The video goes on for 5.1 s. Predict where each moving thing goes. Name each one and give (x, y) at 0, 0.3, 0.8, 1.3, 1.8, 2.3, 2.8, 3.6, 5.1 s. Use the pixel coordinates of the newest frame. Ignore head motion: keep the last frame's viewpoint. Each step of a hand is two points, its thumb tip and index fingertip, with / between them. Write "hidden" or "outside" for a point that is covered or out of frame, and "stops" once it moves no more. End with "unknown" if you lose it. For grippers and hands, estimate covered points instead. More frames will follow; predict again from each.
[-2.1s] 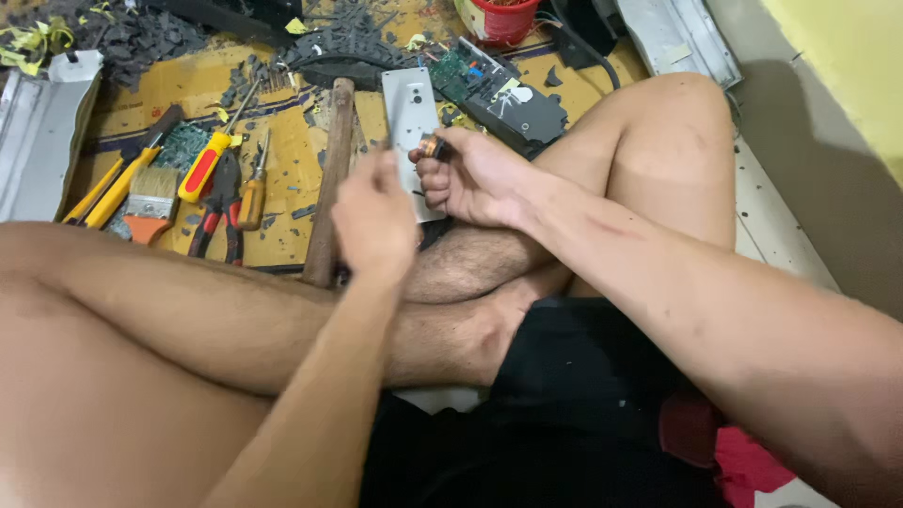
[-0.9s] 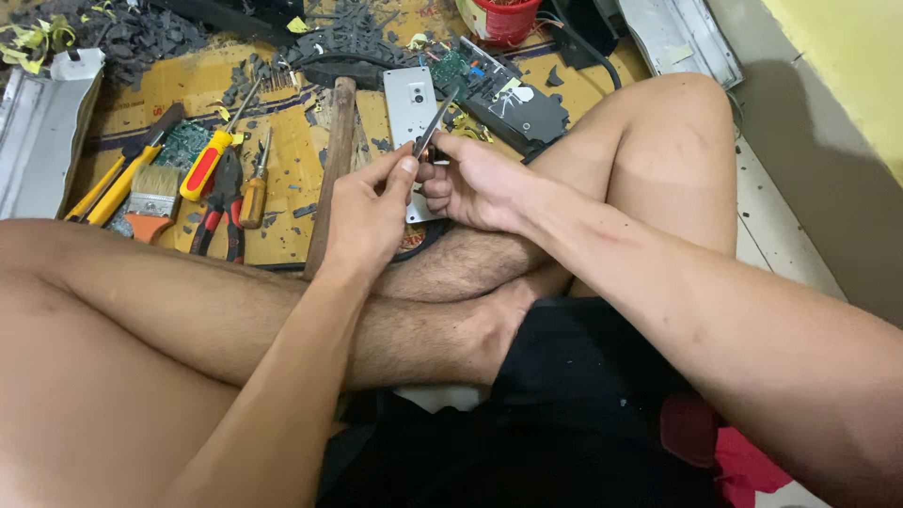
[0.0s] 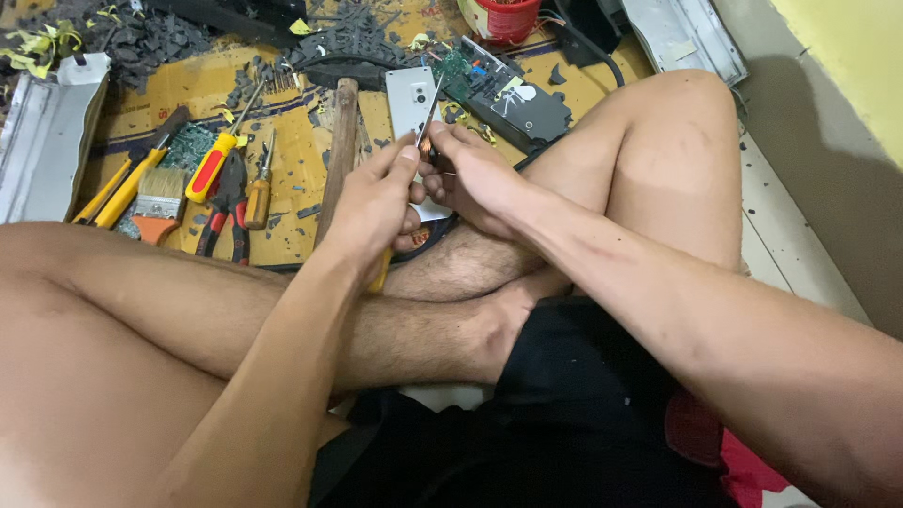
yellow-handled knife: (406, 176) (409, 175) (409, 212) (408, 173) (398, 189) (389, 188) (389, 173) (370, 180) (344, 150)
small black bobbin with copper coil: (432, 152) (428, 155) (426, 154) (427, 152) (419, 153) (412, 152) (409, 147) (434, 147) (412, 151)
left hand: (412, 150)/(413, 140) (408, 158)/(416, 146) (387, 150)/(412, 151) (406, 148)/(414, 143) (394, 153)/(408, 154) (388, 154)/(406, 162) (385, 159)/(398, 159) (405, 163)/(405, 161) (379, 149)/(379, 139)
right hand: (430, 121)/(422, 138) (429, 131)/(418, 147) (421, 134)/(414, 145) (422, 134)/(416, 147) (423, 159)/(420, 138) (422, 163)/(415, 139) (412, 154)/(409, 143) (436, 139)/(429, 152) (405, 161)/(415, 142)

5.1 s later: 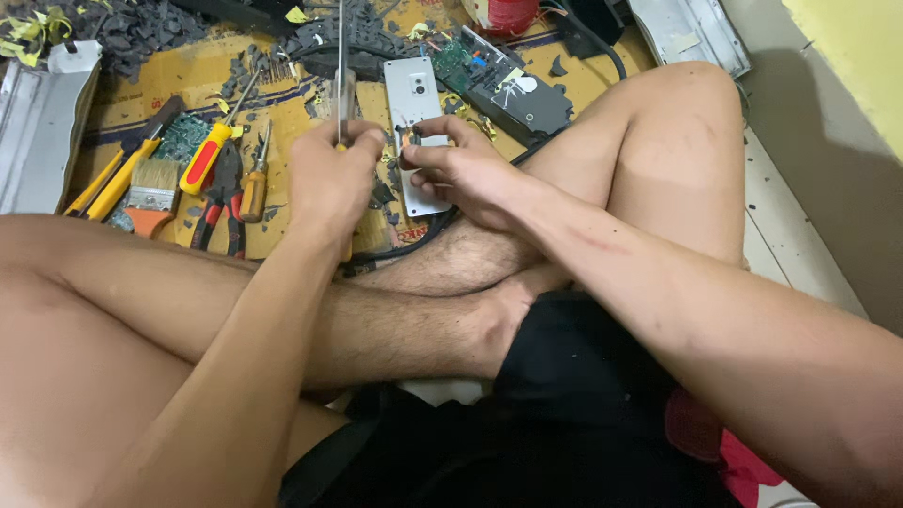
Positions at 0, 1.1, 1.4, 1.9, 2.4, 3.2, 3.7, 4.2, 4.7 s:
yellow-handled knife: (341, 141) (367, 143) (401, 171) (405, 170) (406, 181) (375, 149) (336, 134) (302, 113) (254, 116)
small black bobbin with copper coil: (411, 143) (418, 147) (428, 141) (428, 140) (432, 135) (429, 141) (420, 154) (418, 156) (438, 125)
strand of copper wire: hidden hidden hidden hidden hidden hidden hidden (376, 130) (356, 131)
left hand: (377, 140)/(377, 130) (368, 131)/(382, 141) (412, 152)/(410, 136) (408, 151)/(413, 136) (410, 138)/(412, 133) (417, 151)/(411, 143) (368, 151)/(369, 144) (337, 104)/(344, 105) (283, 108)/(284, 110)
right hand: (404, 153)/(415, 134) (419, 141)/(409, 148) (434, 134)/(424, 147) (427, 138)/(418, 147) (428, 130)/(421, 141) (430, 130)/(423, 149) (426, 142)/(414, 161) (410, 146)/(416, 145) (429, 100)/(453, 96)

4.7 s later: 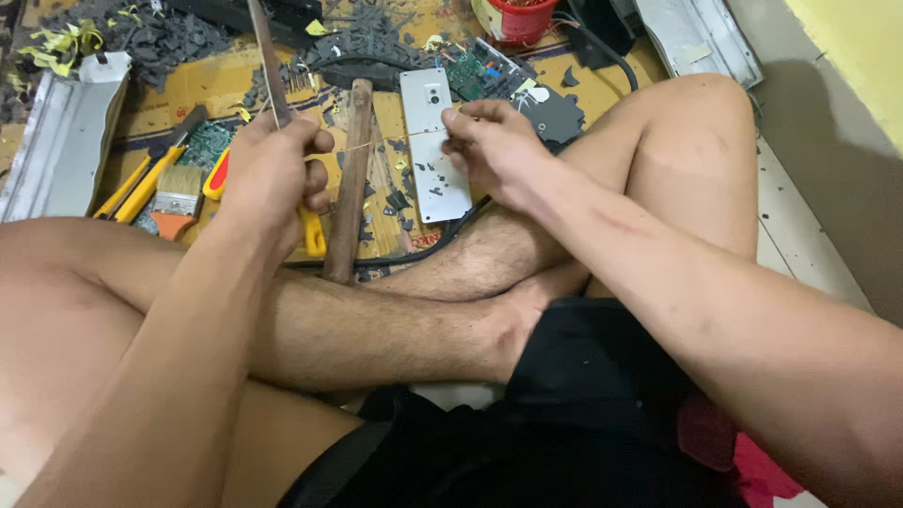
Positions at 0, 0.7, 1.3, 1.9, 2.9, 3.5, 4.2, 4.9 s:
yellow-handled knife: (284, 127) (323, 200) stops
small black bobbin with copper coil: (456, 135) (409, 147) (441, 93) (454, 110) (451, 109) (445, 130) (400, 140) (421, 144)
strand of copper wire: (378, 141) (374, 157) (371, 171) hidden hidden (431, 166) (365, 69) (325, 180)
left hand: (310, 119)/(310, 121) (399, 131)/(414, 163) (306, 96)/(301, 130) (431, 123)/(436, 156) (392, 194)/(390, 203) (421, 174)/(428, 205) (349, 57)/(324, 89) (304, 135)/(296, 159)
right hand: (447, 111)/(470, 107) (414, 121)/(410, 141) (449, 74)/(435, 99) (452, 95)/(458, 107) (454, 82)/(447, 112) (445, 102)/(449, 120) (392, 136)/(391, 134) (406, 164)/(425, 166)

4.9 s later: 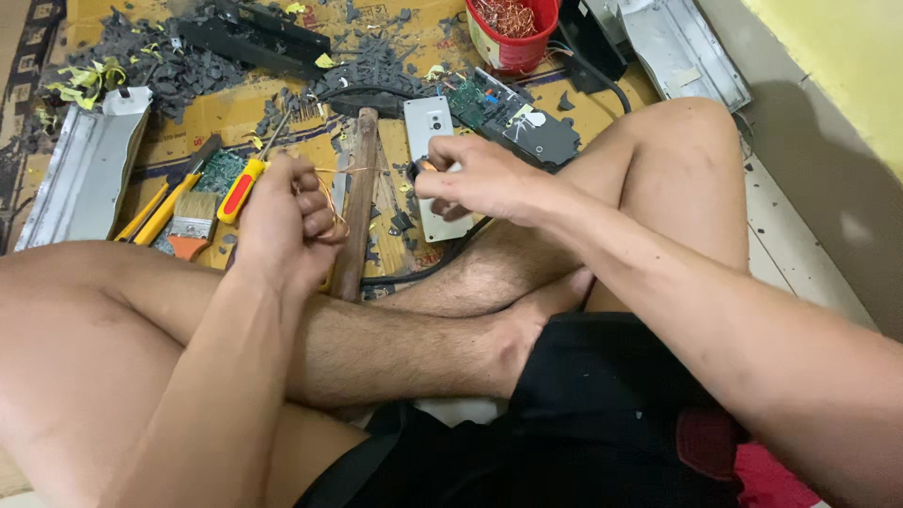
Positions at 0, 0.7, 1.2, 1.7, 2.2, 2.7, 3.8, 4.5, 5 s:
small black bobbin with copper coil: (422, 169) (433, 205) (417, 201) (419, 237) (424, 226) (440, 192) (423, 203) (400, 225) (412, 225)
strand of copper wire: (333, 205) (330, 157) (350, 180) (335, 181) (310, 189) (375, 206) (394, 212) (379, 224) (387, 220)
left hand: (313, 164)/(306, 186) (301, 119)/(298, 141) (338, 153)/(338, 168) (318, 142)/(336, 151) (273, 167)/(284, 175) (366, 208)/(348, 204) (396, 212)/(414, 223) (369, 200)/(380, 206) (358, 199)/(370, 206)
right hand: (408, 188)/(426, 189) (426, 214)/(441, 205) (409, 204)/(405, 163) (375, 159)/(380, 198) (402, 199)/(408, 218) (454, 197)/(430, 190) (424, 202)/(408, 192) (405, 220)/(402, 218) (401, 238)/(406, 226)

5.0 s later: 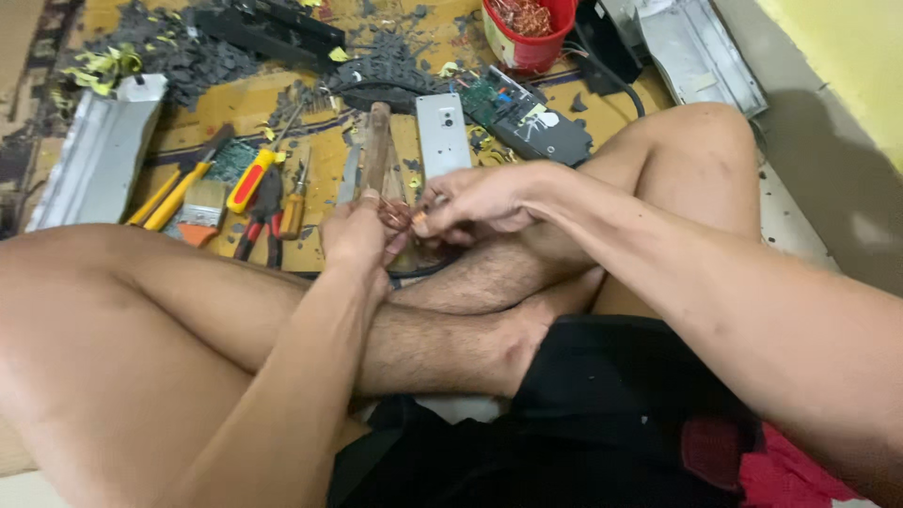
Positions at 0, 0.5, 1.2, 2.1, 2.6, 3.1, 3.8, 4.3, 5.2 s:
small black bobbin with copper coil: (420, 220) (433, 197) (430, 213) (440, 204) (448, 203) (446, 180) (443, 194) stops
strand of copper wire: (395, 214) (386, 187) (378, 196) (343, 172) (394, 212) (408, 283) (403, 238) (388, 259) (387, 211)
left hand: (367, 192)/(379, 200) (376, 163)/(385, 180) (403, 192)/(403, 198) (325, 108)/(333, 120) (409, 213)/(409, 223) (446, 280)/(427, 279) (406, 232)/(417, 227) (392, 247)/(399, 251) (410, 182)/(425, 203)
right hand: (409, 233)/(414, 221) (431, 218)/(421, 184) (427, 227)/(426, 195) (439, 181)/(436, 199) (442, 175)/(432, 206) (450, 158)/(445, 185) (438, 166)/(428, 195) (445, 167)/(436, 186) (445, 168)/(439, 191)

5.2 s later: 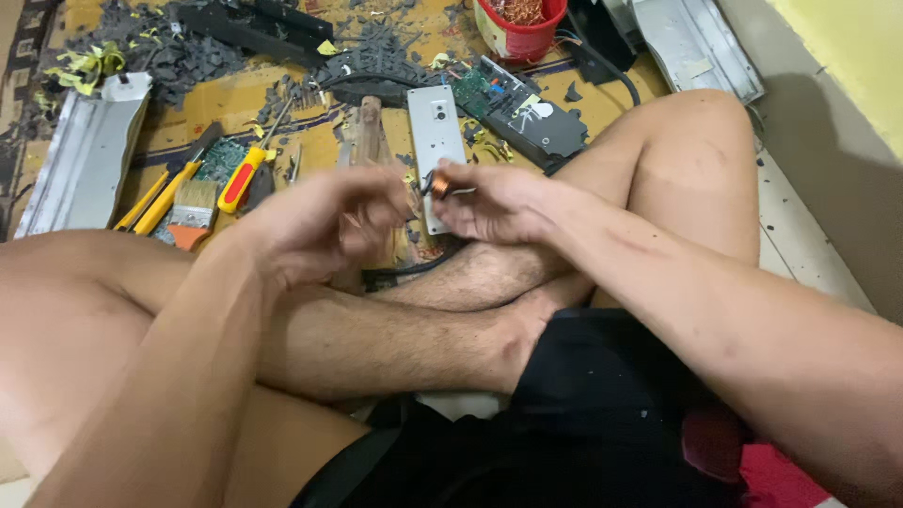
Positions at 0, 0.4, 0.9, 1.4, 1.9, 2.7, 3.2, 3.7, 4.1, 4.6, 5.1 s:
small black bobbin with copper coil: (437, 185) (435, 183) (421, 214) (442, 224) (438, 176) (431, 189) (424, 208) (439, 155) (420, 208) (422, 224) (429, 193)
strand of copper wire: (378, 209) (356, 183) (385, 187) (347, 191) (390, 223) (375, 196) (398, 208) (410, 209) (373, 173) (361, 173) (388, 171)
left hand: (401, 179)/(416, 200) (340, 136)/(368, 144) (394, 171)/(417, 169) (342, 168)/(354, 183) (393, 226)/(383, 233) (386, 144)/(408, 160) (388, 213)/(405, 230) (401, 210)/(381, 238) (370, 136)/(407, 151) (365, 121)/(373, 130) (386, 143)/(411, 146)
right hand: (438, 163)/(432, 186) (437, 159)/(433, 185) (419, 191)/(415, 219) (430, 200)/(428, 234) (435, 155)/(423, 181) (432, 173)/(423, 202) (426, 187)/(419, 213) (449, 133)/(435, 162) (418, 194)/(412, 216) (416, 207)/(412, 229) (428, 174)/(419, 199)

